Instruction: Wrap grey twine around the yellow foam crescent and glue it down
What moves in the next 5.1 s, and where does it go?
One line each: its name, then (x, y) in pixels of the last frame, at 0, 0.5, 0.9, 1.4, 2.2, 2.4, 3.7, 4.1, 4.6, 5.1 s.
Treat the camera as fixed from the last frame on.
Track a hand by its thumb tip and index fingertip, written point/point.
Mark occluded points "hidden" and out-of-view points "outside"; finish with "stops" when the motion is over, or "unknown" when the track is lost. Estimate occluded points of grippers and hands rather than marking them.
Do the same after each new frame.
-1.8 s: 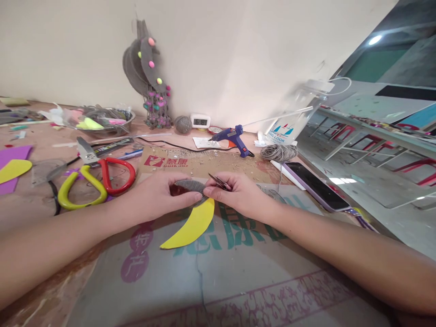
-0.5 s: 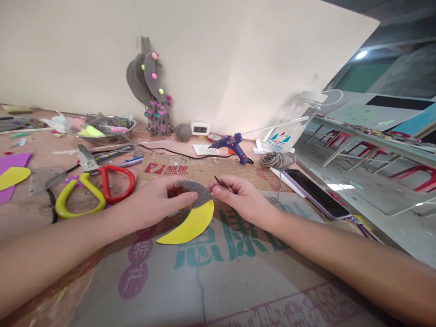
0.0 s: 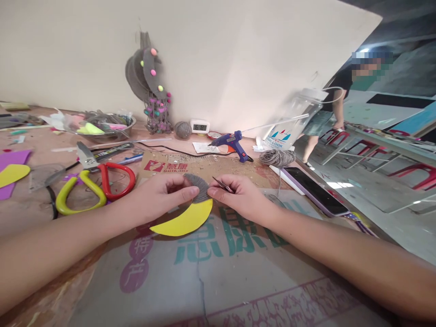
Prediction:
yellow foam crescent partly wrapped in grey twine: (202, 205) (201, 207) (199, 208) (198, 211) (196, 213) (197, 213) (203, 209) (201, 209) (200, 206) (201, 205)
small metal thread snips: (223, 185) (223, 187) (223, 187) (216, 185) (211, 195) (211, 194) (219, 195) (220, 194) (221, 191) (224, 189)
right hand: (208, 191)/(212, 198) (208, 194)/(213, 202) (206, 195)/(211, 202) (219, 191)/(210, 182) (215, 201)/(208, 191) (214, 201)/(208, 189) (204, 197)/(207, 202) (203, 201)/(210, 204) (207, 198)/(210, 202) (208, 195)/(210, 201)

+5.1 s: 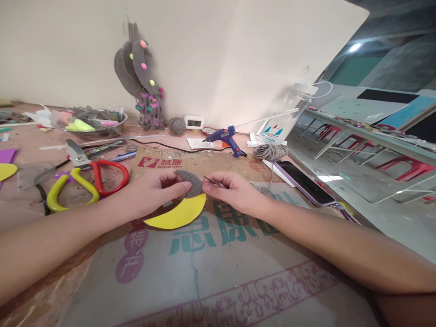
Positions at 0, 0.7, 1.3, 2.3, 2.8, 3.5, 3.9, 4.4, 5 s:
small metal thread snips: (217, 183) (218, 182) (216, 184) (207, 191) (206, 192) (205, 194) (205, 192) (202, 195) (205, 191)
right hand: (201, 188)/(204, 195) (202, 186)/(208, 194) (201, 188)/(206, 196) (207, 196)/(209, 189) stops

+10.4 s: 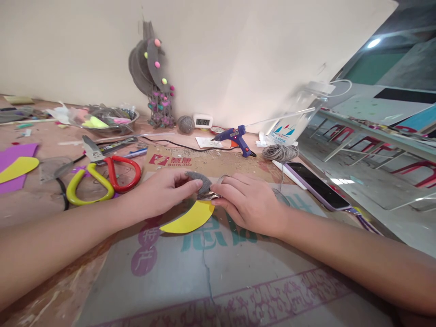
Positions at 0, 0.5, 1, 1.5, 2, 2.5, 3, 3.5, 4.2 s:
yellow foam crescent partly wrapped in grey twine: (205, 203) (206, 200) (207, 193) (208, 193) (207, 194) (206, 196) stops
small metal thread snips: (212, 195) (220, 183) (229, 188) (229, 187) (228, 184) (216, 188) (215, 190) stops
right hand: (216, 201)/(214, 193) (223, 192)/(220, 181) (215, 190)/(215, 197) (214, 189)/(213, 196) (220, 188)/(219, 186) (221, 193)/(217, 187) stops

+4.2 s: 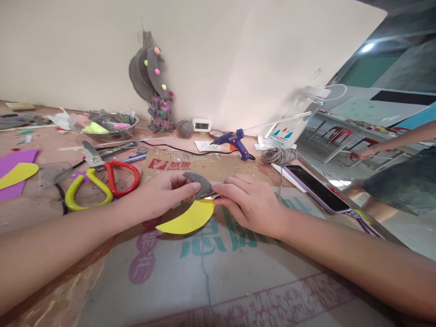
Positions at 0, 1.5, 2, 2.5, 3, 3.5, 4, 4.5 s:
yellow foam crescent partly wrapped in grey twine: (204, 203) (203, 202) (203, 202) (205, 194) (207, 194) (208, 196) (206, 200) (206, 203)
small metal thread snips: (213, 196) (210, 196) (211, 195) (230, 186) (229, 189) (231, 185) (216, 196) (219, 195)
right hand: (217, 201)/(214, 191) (215, 200)/(214, 193) (222, 198)/(212, 194) (215, 189)/(223, 197) (214, 190)/(218, 200) (215, 189)/(218, 200) (223, 201)/(218, 189) (217, 201)/(218, 192)

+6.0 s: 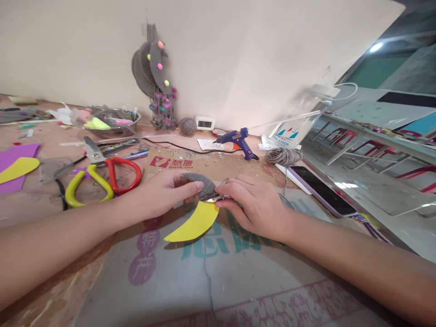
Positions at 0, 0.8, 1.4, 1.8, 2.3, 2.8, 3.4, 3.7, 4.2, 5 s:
yellow foam crescent partly wrapped in grey twine: (208, 203) (209, 203) (210, 189) (211, 190) (211, 190) (208, 194) (208, 199) stops
small metal thread snips: (217, 197) (221, 193) (233, 188) (232, 189) (235, 189) (230, 194) (220, 192) stops
right hand: (220, 202)/(220, 195) (221, 201)/(220, 190) (216, 190)/(222, 201) (217, 191)/(222, 201) (217, 189)/(225, 201) (216, 198)/(221, 205) (223, 198)/(223, 189) (222, 200)/(223, 192) stops

